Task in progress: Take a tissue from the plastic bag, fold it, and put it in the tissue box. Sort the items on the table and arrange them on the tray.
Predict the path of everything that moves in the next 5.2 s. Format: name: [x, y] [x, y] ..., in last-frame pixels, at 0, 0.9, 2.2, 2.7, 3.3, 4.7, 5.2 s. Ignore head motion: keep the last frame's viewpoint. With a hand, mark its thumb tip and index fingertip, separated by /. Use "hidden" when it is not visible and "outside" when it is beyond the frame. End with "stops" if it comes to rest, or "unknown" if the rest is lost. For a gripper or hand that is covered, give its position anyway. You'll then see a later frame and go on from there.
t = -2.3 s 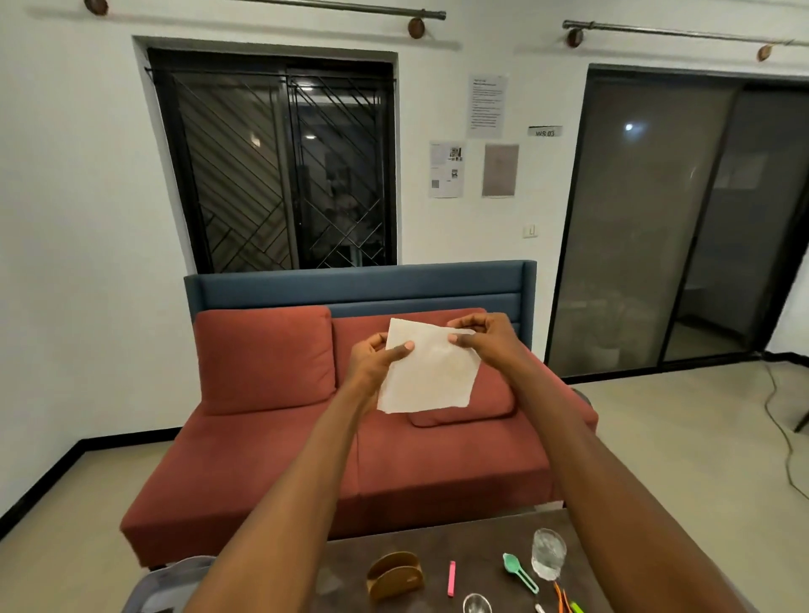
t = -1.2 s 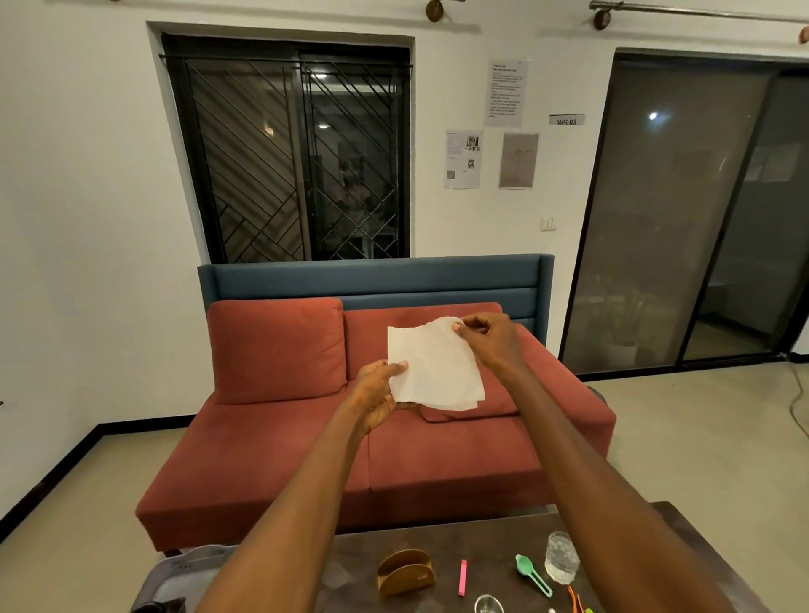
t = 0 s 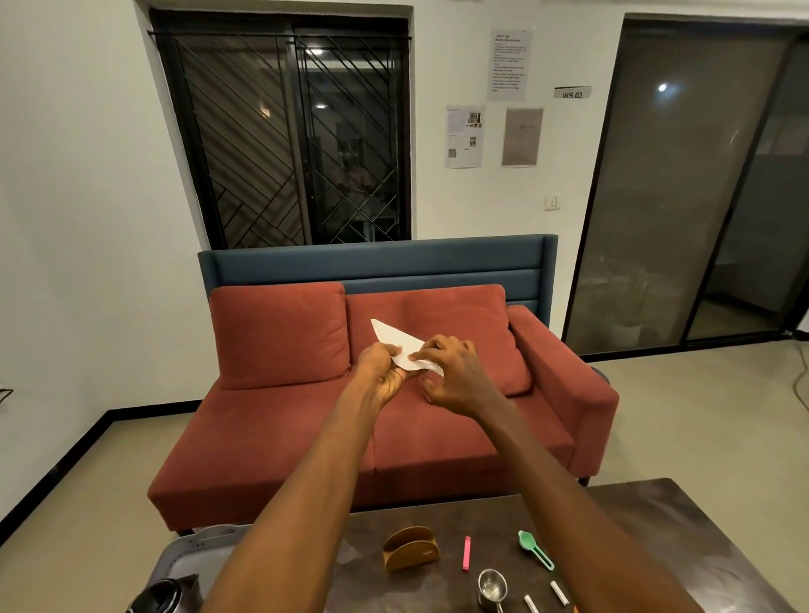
white paper tissue: [404, 348] [417, 415] [414, 536] stops
left hand: [399, 358]/[403, 348] [404, 416]/[405, 419] [392, 541]/[395, 535] [393, 541]/[390, 524] [416, 551]/[402, 532] [404, 520]/[388, 475] [395, 385]/[377, 339]
right hand: [424, 379]/[410, 359] [431, 411]/[425, 405] [436, 535]/[431, 531] [440, 538]/[436, 527] [442, 539]/[439, 512] [441, 509]/[440, 455] [446, 381]/[444, 327]

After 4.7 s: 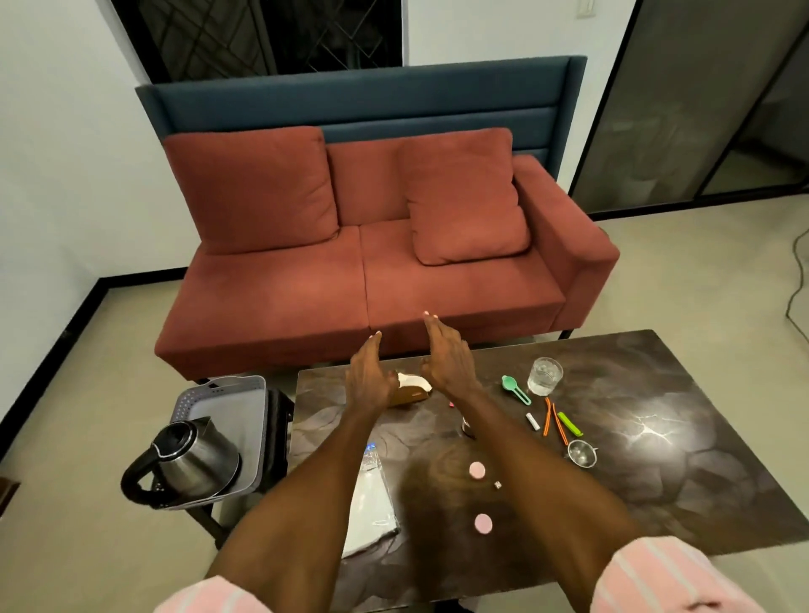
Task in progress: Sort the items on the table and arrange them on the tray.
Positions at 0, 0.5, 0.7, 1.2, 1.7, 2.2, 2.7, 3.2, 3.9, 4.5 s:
left hand: [393, 372]/[376, 333] [376, 238]/[351, 180] [377, 175]/[340, 80] [369, 36]/outside [444, 19]/outside [506, 87]/outside [504, 181]/[456, 94] [491, 329]/[459, 285] [491, 428]/[475, 413] [485, 429]/[478, 427]
right hand: [429, 363]/[430, 313] [438, 232]/[436, 162] [433, 163]/[441, 59] [475, 20]/outside outside [574, 37]/outside [550, 159]/[586, 64] [503, 314]/[517, 266] [566, 459]/[586, 445] [580, 467]/[581, 465]

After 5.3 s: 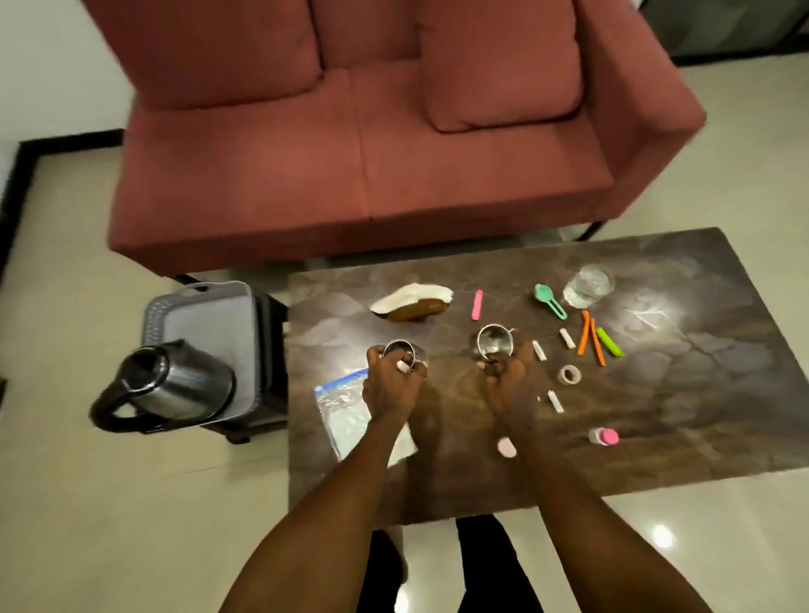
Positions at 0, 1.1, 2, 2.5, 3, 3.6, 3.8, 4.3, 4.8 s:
small steel cup: [398, 354] [135, 281] [166, 307] [169, 309] stops
small steel cup: [494, 344] [207, 272] [209, 316] stops
left hand: [425, 365]/[414, 363] [137, 264]/[116, 279] [171, 291]/[159, 311] [168, 299]/[161, 316] [162, 314]/[158, 319] [197, 295]/[180, 293] [231, 297]/[207, 285] [326, 342]/[303, 307] [428, 387]/[410, 341]
right hand: [490, 372]/[493, 356] [185, 292]/[205, 287] [201, 326]/[207, 317] [201, 328]/[204, 322] [202, 326]/[199, 304] [215, 295]/[218, 258] [233, 298]/[242, 254] [346, 329]/[364, 274] [461, 374]/[492, 319]

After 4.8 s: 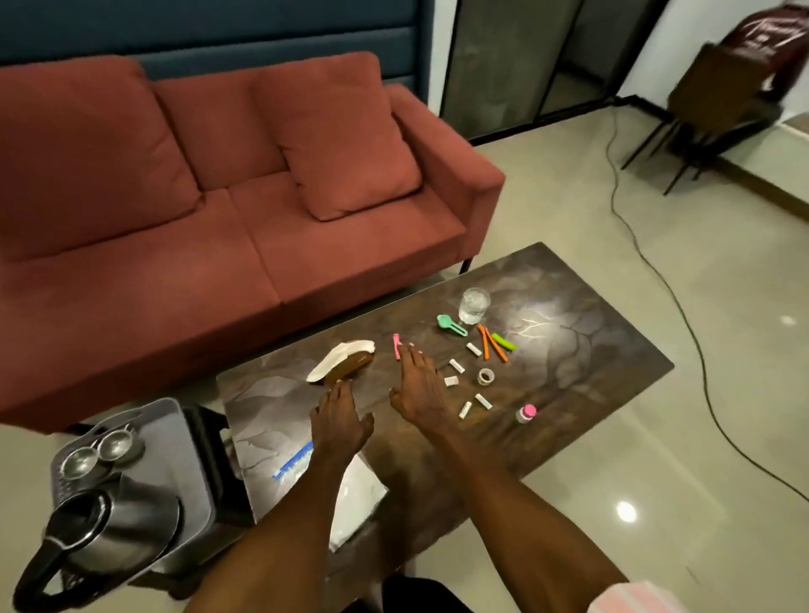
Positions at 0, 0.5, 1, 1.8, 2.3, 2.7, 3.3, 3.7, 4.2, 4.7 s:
clear zip bag of tissues with blue seal: [344, 495] [344, 495] [344, 495] [344, 495] [344, 495] [344, 495] [344, 495] [344, 495] [323, 496] [294, 437]
left hand: [374, 413]/[347, 383] [457, 372]/[434, 351] [457, 378]/[437, 369] [457, 379]/[443, 375] [468, 375]/[453, 367] [456, 374]/[442, 367] [416, 394]/[396, 389] [365, 440]/[342, 442] [317, 500]/[294, 513] [272, 442]/[264, 452]
right hand: [396, 391]/[404, 341] [486, 371]/[494, 335] [512, 367]/[517, 345] [502, 367]/[503, 348] [509, 364]/[514, 345] [494, 361]/[495, 340] [458, 367]/[452, 349] [392, 420]/[378, 403] [343, 480]/[349, 462] [329, 430]/[332, 422]

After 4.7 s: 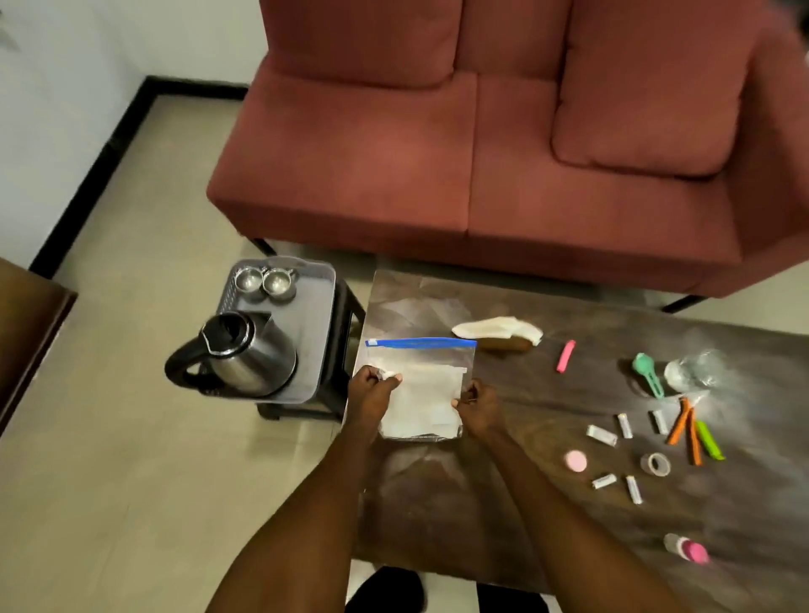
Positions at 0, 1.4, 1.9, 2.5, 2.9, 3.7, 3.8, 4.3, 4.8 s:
clear zip bag of tissues with blue seal: [420, 389] hidden outside outside outside [273, 155] [257, 186] [251, 287] [257, 308]

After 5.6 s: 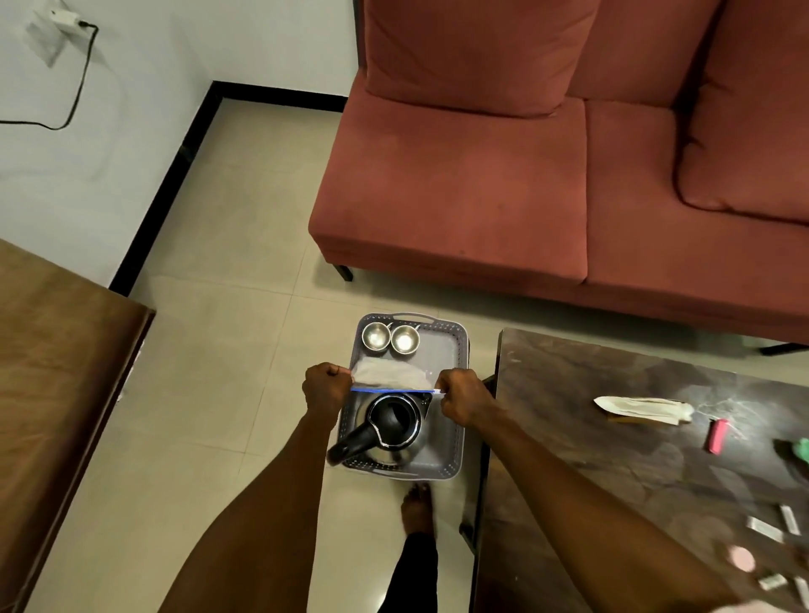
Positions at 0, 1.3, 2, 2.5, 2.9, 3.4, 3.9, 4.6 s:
curved orange plastic stick: hidden outside outside outside outside outside [756, 465] [449, 336]
straight orange plastic stick: hidden outside outside outside outside outside [789, 471] [488, 362]
left hand: [345, 379]/[347, 381] [775, 582]/[743, 543] outside outside outside outside [786, 505]/[780, 508] [461, 361]/[450, 364]
right hand: [449, 403]/[442, 395] outside outside outside outside outside outside/[806, 502] [498, 384]/[494, 383]

